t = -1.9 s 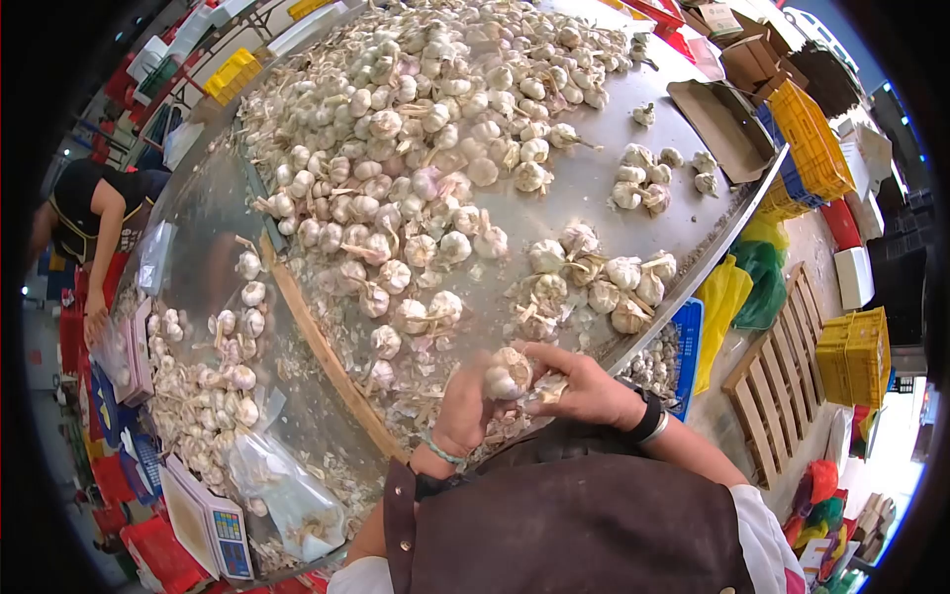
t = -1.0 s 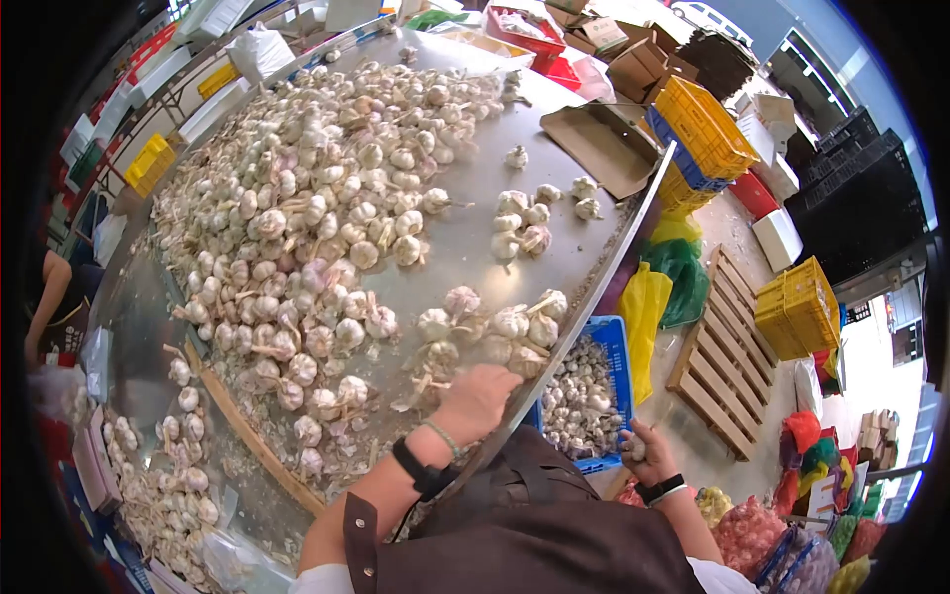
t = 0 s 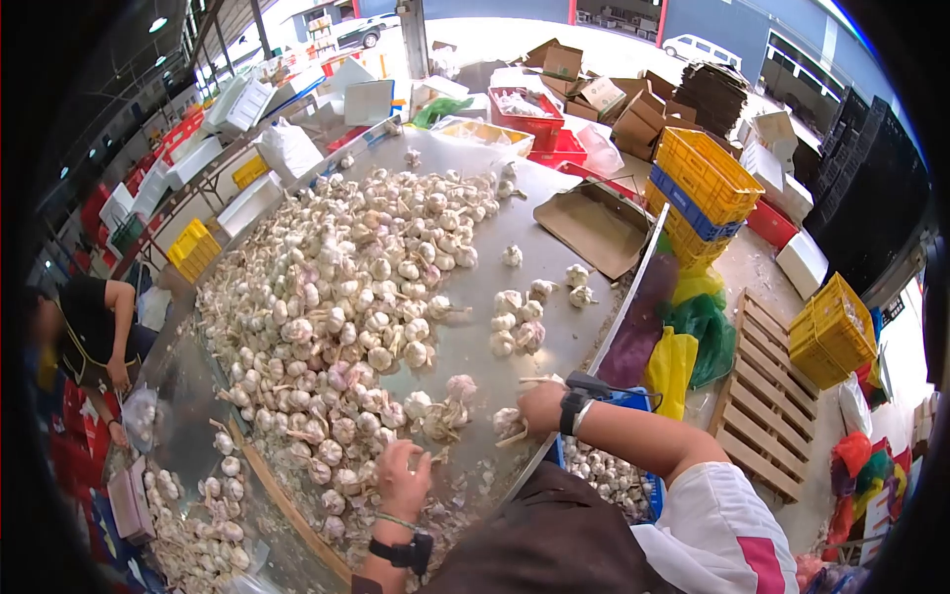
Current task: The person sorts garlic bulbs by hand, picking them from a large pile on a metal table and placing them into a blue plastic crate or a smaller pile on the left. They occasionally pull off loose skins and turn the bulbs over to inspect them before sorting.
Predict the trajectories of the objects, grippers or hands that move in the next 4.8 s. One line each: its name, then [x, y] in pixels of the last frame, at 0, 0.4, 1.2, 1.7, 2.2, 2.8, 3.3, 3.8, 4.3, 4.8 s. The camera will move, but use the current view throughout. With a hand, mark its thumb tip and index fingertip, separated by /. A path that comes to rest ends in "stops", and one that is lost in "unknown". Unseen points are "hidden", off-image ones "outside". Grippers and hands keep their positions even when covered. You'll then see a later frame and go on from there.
handful of garlic bulbs: hidden [454, 462] [476, 426] [459, 436] [450, 437] [413, 486] [266, 562] hidden hidden hidden
garlic bulb with dark roots: hidden hidden hidden hidden [531, 289] [448, 351] [367, 474] [327, 526] [369, 545] [391, 572]
left hand: [430, 459]/[420, 454] [424, 440]/[462, 438] [437, 398]/[486, 397] [426, 415]/[463, 415] [420, 417]/[455, 418] [379, 470]/[414, 459] [240, 551]/[259, 545] [331, 538]/[331, 503] [379, 548]/[353, 523] [409, 569]/[388, 552]
right hand: [535, 434]/[534, 415] [483, 465]/[448, 416] [493, 369]/[483, 348] [520, 308]/[517, 302] [539, 291]/[528, 281] [455, 358]/[435, 361] [374, 460]/[359, 479] [335, 535]/[320, 513] [351, 559]/[374, 535] [377, 571]/[401, 559]

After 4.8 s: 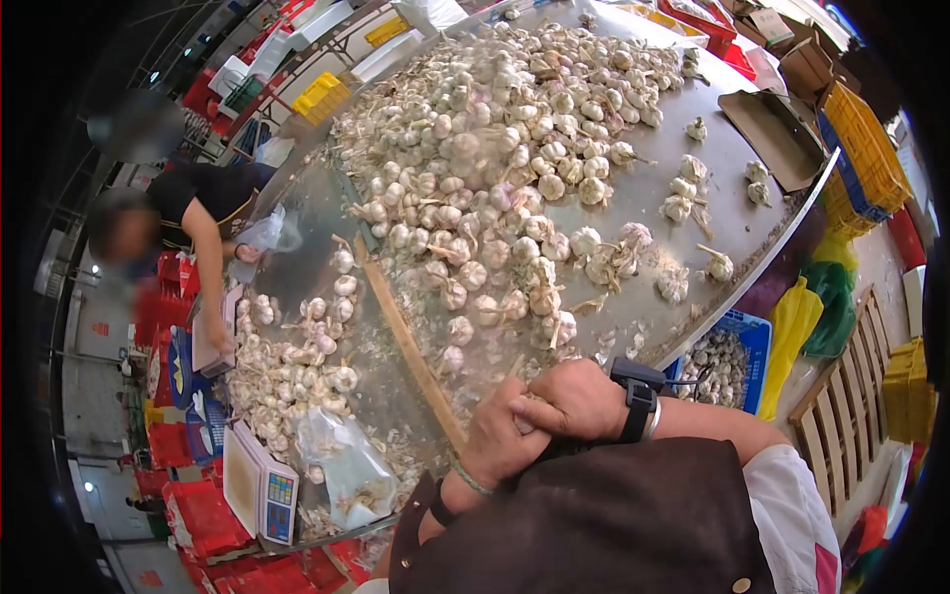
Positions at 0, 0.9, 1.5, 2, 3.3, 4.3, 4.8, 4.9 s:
garlic bulb with dark roots: [524, 419] [517, 406] [506, 421] [313, 359] hidden hidden hidden hidden
left hand: [545, 419]/[528, 393] [528, 420]/[535, 390] [478, 371]/[527, 377] [325, 365]/[318, 363] [317, 276]/[310, 264] [484, 295]/[462, 267] [495, 281]/[495, 269] [528, 278]/[515, 272]
right hand: [516, 412]/[540, 405] [517, 371]/[516, 368] [492, 373]/[483, 362] [546, 342]/[545, 345] [581, 359]/[591, 359] [527, 281]/[504, 232] [615, 245]/[609, 236] [634, 219]/[626, 208]

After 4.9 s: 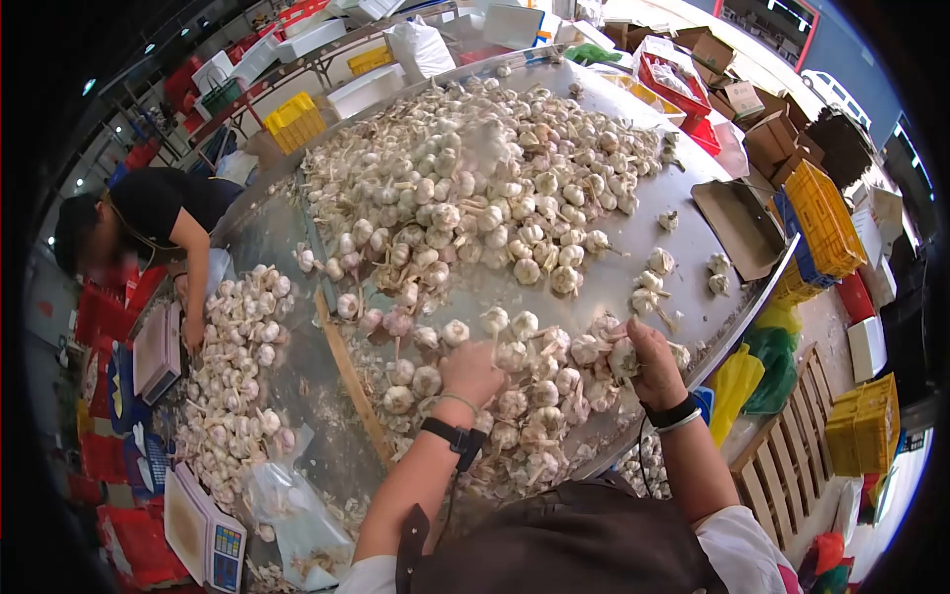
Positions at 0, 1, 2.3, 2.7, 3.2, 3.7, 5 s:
long-stemmed white garlic bulb: [625, 356] [602, 297] [416, 361] [517, 396] hidden hidden hidden
left hand: [500, 367]/[487, 359] [505, 331]/[501, 318] [373, 376]/[380, 367] [486, 409]/[485, 388] [478, 399]/[472, 389] [473, 396]/[474, 388] [464, 346]/[462, 324]
right hand: [619, 332]/[611, 318] [614, 288]/[590, 285] [430, 361]/[404, 337] [521, 400]/[497, 387] [519, 429]/[507, 416] [521, 423]/[512, 411] [679, 390]/[685, 378]

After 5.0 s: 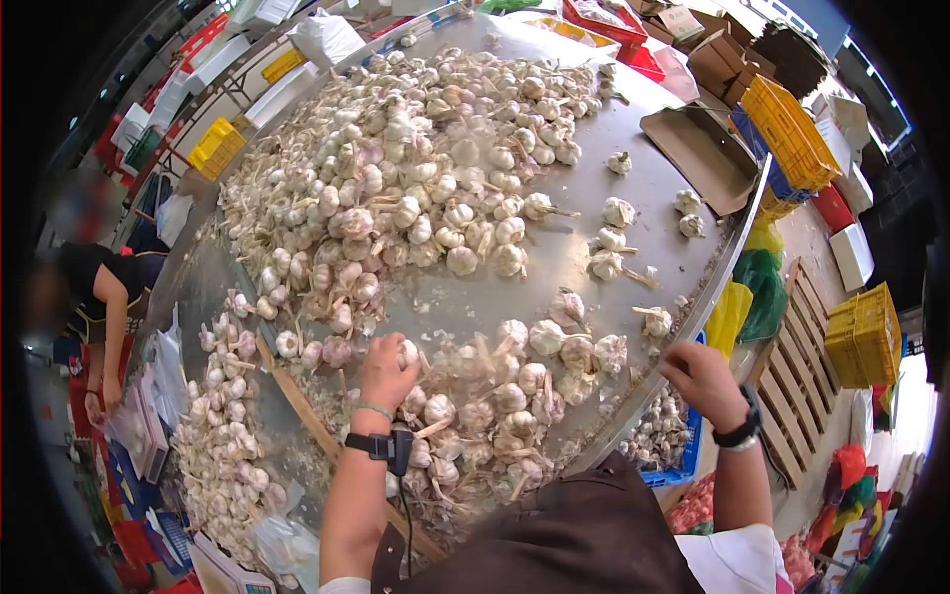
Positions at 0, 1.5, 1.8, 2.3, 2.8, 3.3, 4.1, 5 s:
white garlic bulb: [404, 353] [461, 507] [299, 464] hidden hidden hidden hidden hidden
white garlic bulb: hidden [528, 343] [497, 341] [499, 343] [523, 361] [556, 350] [487, 423] hidden
pinkish garlic bulb: hidden hidden hidden [412, 455] [351, 464] [387, 473] [456, 484] hidden
left hand: [410, 363]/[402, 340] [409, 457]/[485, 450] [266, 463]/[305, 441] [424, 467]/[412, 444] [327, 465]/[348, 452] [469, 468]/[469, 452] [452, 475]/[469, 461] [261, 450]/[252, 440]
right hand: [663, 376]/[669, 359] [469, 503]/[446, 454] [514, 397]/[502, 382] [513, 402]/[510, 385] [541, 360]/[519, 340] [572, 317]/[533, 328] [487, 445]/[479, 403] [566, 367]/[574, 348]

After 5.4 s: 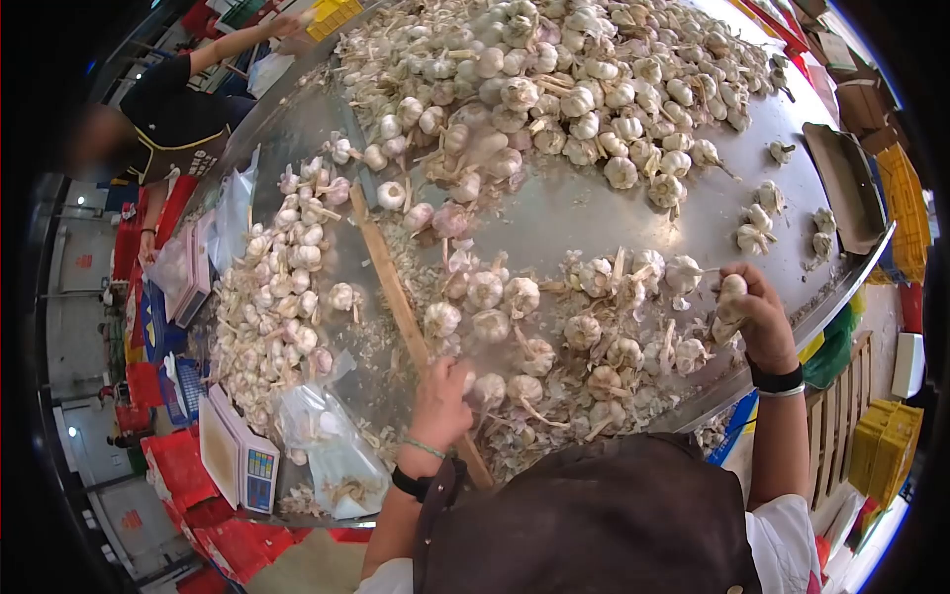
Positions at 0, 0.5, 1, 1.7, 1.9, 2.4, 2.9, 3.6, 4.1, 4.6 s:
rough garlic bulb: [729, 304] [701, 343] [728, 329] stops
garlic bulb with curved stem: [488, 389] [488, 389] [531, 402] [539, 429] [576, 453] [393, 382] hidden hidden hidden hidden
large white garlic bulb: hidden hidden [624, 352] [639, 366] [626, 390] [403, 368] hidden hidden hidden hidden
pinkish garlic bulb: hidden hidden hidden [492, 392] [492, 392] [492, 392] [489, 396] [512, 423] [508, 443] [433, 423]
cream garlic bulb: hidden hidden hidden hidden hidden hidden hidden [635, 447] [623, 460] [432, 394]
left hand: [461, 396]/[472, 369] [467, 387]/[467, 363] [537, 421]/[545, 388] [524, 429]/[547, 419] [543, 413]/[599, 421] [335, 370]/[388, 345] [472, 396]/[472, 373] [488, 399]/[528, 405] [498, 410]/[530, 443] [398, 378]/[437, 372]
right hand: [730, 298]/[718, 279] [708, 322]/[693, 316] [617, 389]/[605, 382] [659, 389]/[620, 341] [645, 415]/[607, 362] [592, 430]/[594, 392] [596, 439]/[603, 411] [685, 430]/[628, 407] [648, 432]/[614, 428] [599, 417]/[613, 366]

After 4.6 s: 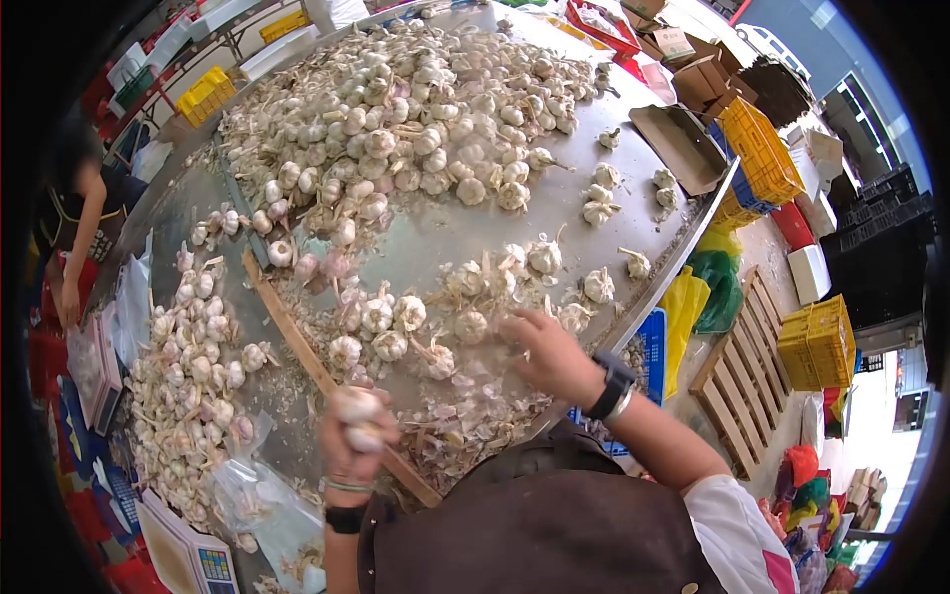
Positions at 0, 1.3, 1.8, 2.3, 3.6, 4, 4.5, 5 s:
white garlic bulb: [514, 328] [526, 346] [456, 374] hidden hidden hidden hidden hidden
stemmed garlic bulb: hidden hidden hidden [578, 322] [410, 370] [392, 378] [441, 418] hidden
papery garlic bulb: hidden hidden hidden [470, 276] [438, 264] [438, 271] [436, 379] hidden
left hand: [320, 395]/[354, 384] [461, 394]/[459, 372] [447, 379]/[453, 355] [240, 353]/[229, 344] [377, 363]/[399, 341] [407, 393]/[385, 357] [405, 365]/[444, 363] [253, 336]/[244, 325]
right hand: [510, 377]/[504, 331] [553, 303]/[504, 343] [484, 360]/[450, 412] [561, 353]/[567, 330] [449, 290]/[437, 262] [441, 275]/[432, 257] [431, 366]/[417, 356] [433, 305]/[422, 284]

